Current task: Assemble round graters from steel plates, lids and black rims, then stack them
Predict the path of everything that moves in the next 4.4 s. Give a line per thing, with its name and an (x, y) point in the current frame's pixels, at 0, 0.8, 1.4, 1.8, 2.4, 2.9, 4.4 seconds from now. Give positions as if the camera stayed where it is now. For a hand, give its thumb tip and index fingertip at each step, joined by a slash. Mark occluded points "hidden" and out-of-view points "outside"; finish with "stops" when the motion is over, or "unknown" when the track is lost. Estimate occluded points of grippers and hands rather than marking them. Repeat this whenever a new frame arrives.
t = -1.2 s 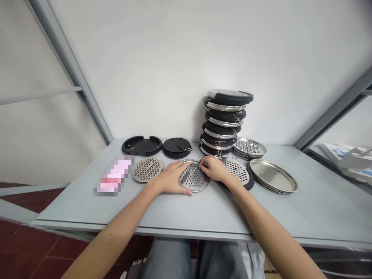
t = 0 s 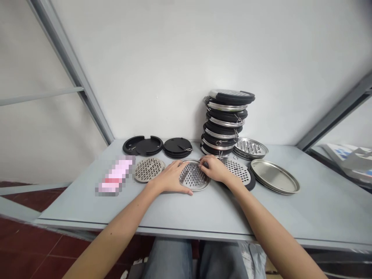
left hand: (192, 196)/(192, 162) (192, 194)/(192, 162) (188, 190)/(186, 158) (190, 195)/(187, 160) (190, 195)/(187, 162) (193, 190)/(188, 160) (193, 190)/(188, 161)
right hand: (200, 166)/(200, 167) (200, 165)/(197, 165) (202, 164)/(199, 164) (201, 164)/(199, 163) (253, 164)/(249, 161) (266, 181)/(264, 180) (247, 154)/(246, 153)

